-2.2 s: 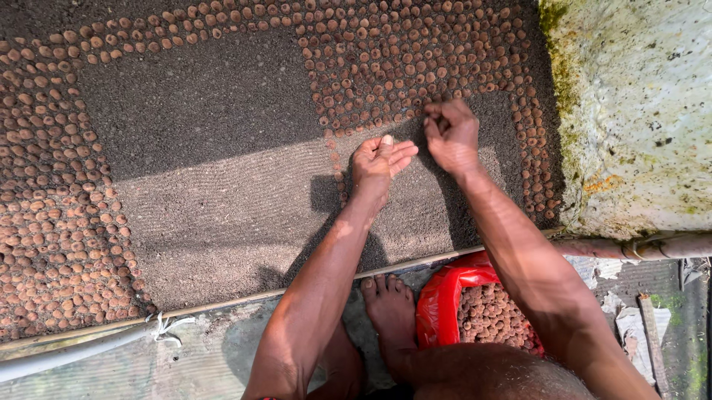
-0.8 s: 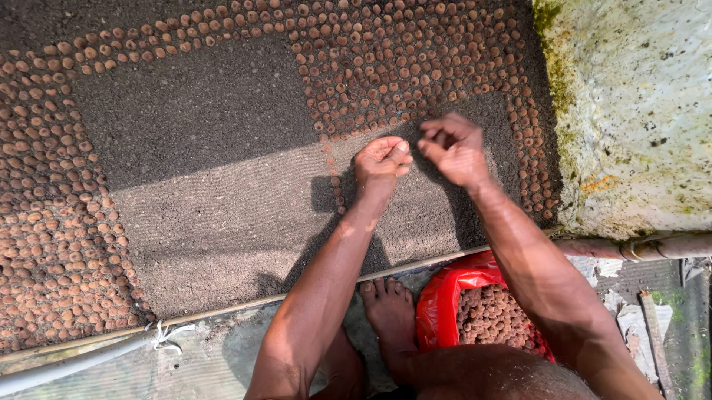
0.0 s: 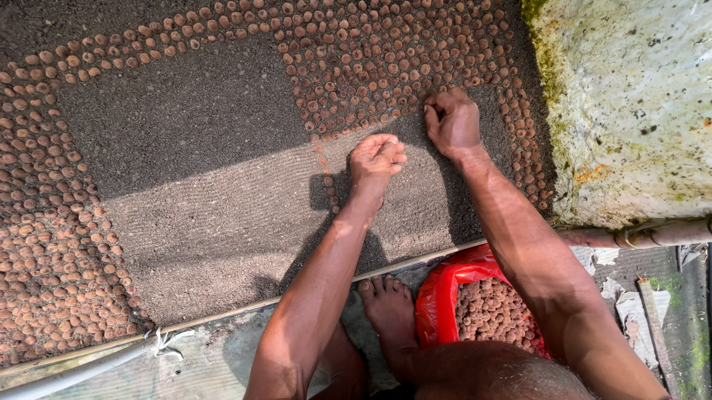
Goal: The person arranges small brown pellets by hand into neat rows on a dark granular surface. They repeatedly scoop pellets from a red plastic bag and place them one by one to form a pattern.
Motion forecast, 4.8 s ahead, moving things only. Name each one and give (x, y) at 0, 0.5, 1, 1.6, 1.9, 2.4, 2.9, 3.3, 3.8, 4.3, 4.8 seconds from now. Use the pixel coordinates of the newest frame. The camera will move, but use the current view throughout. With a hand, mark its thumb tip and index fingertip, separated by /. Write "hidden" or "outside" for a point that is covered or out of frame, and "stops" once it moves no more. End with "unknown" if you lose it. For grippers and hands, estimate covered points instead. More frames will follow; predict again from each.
red plastic bag of pellets: (478, 302) (478, 302) (497, 323) (569, 316) (566, 302) stops
left hand: (395, 143)/(396, 139) (452, 182)/(449, 172) (472, 259)/(466, 256) (587, 248)/(591, 234) (587, 271)/(634, 261) (518, 303)/(527, 296) (452, 223)/(444, 221) (425, 108)/(435, 132) (359, 96)/(396, 88) (374, 110)/(403, 117) (385, 118)/(401, 128)
right hand: (436, 104)/(431, 103) (464, 160)/(460, 156) (540, 321)/(578, 304) (681, 372)/(684, 370) (566, 307)/(591, 294) (562, 282)/(567, 280) (596, 286)/(586, 283) (483, 192)/(478, 200) (370, 95)/(372, 90) (378, 134)/(384, 125) (410, 105)/(405, 107)

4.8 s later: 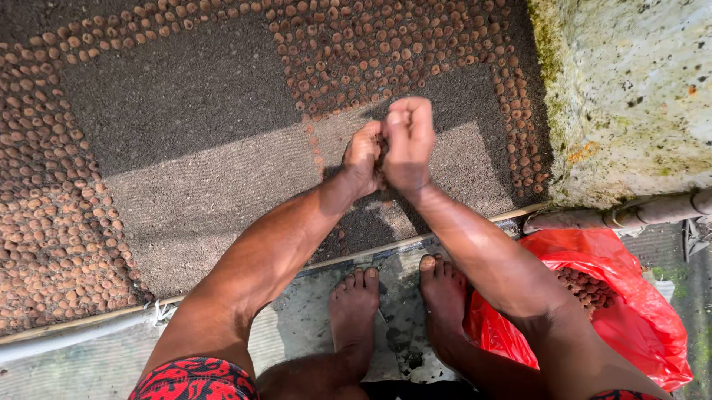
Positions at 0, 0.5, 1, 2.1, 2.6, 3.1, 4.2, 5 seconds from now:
handful of brown pellets: (380, 156) (354, 147) (376, 140) (369, 140) (374, 139) (377, 137) (371, 133) (374, 139)
left hand: (379, 119)/(396, 129) (359, 123)/(372, 134) (383, 115)/(393, 127) (378, 119)/(388, 127) (382, 120)/(393, 127) (384, 118)/(393, 125) (378, 113)/(385, 120) (383, 121)/(391, 128)
right hand: (398, 108)/(393, 109) (433, 118)/(434, 107) (440, 115)/(445, 105) (448, 91)/(436, 75) (453, 92)/(446, 88) (446, 89)/(438, 82) (379, 203)/(369, 192) (461, 84)/(455, 74)

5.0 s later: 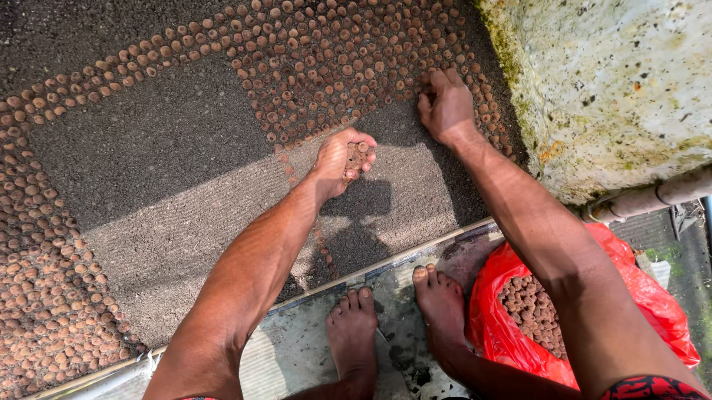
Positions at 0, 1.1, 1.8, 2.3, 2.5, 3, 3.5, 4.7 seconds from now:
handful of brown pellets: (356, 157) (359, 158) (365, 157) (366, 157) (367, 156) (369, 159) (359, 166) (281, 224)
left hand: (362, 139)/(371, 144) (365, 140)/(374, 145) (370, 137)/(378, 143) (372, 138)/(381, 144) (371, 138)/(381, 144) (374, 142)/(381, 146) (367, 147)/(373, 152) (263, 205)/(285, 211)
right hand: (433, 93)/(426, 84) (440, 89)/(431, 83) (443, 92)/(439, 91) (448, 85)/(440, 84) (442, 89)/(435, 84) (402, 140)/(398, 139) (455, 83)/(452, 80) (272, 221)/(275, 215)

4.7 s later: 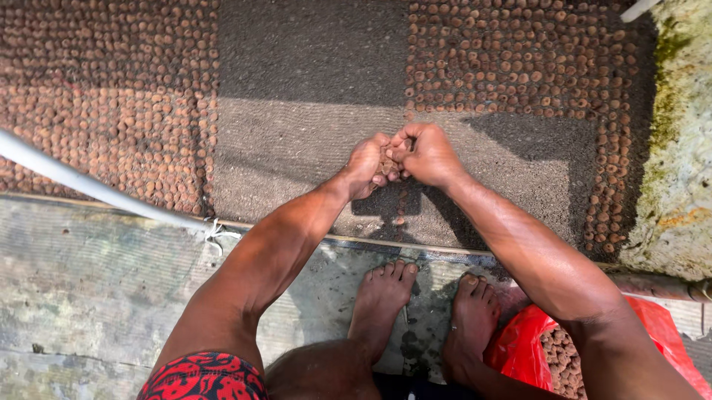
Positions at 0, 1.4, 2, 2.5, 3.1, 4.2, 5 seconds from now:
handful of brown pellets: (390, 162) (381, 150) (386, 148) (394, 146) (397, 147) (415, 147) (418, 144)
left hand: (386, 137)/(401, 152) (387, 132)/(395, 139) (391, 128)/(398, 135) (400, 125)/(405, 132) (405, 126)/(410, 133) (422, 115)/(422, 129) (429, 122)/(430, 125)
right hand: (389, 154)/(394, 150) (416, 117)/(422, 111) (429, 124)/(430, 107) (427, 115)/(428, 113) (443, 119)/(437, 110) (427, 136)/(426, 127) (455, 120)/(457, 114)

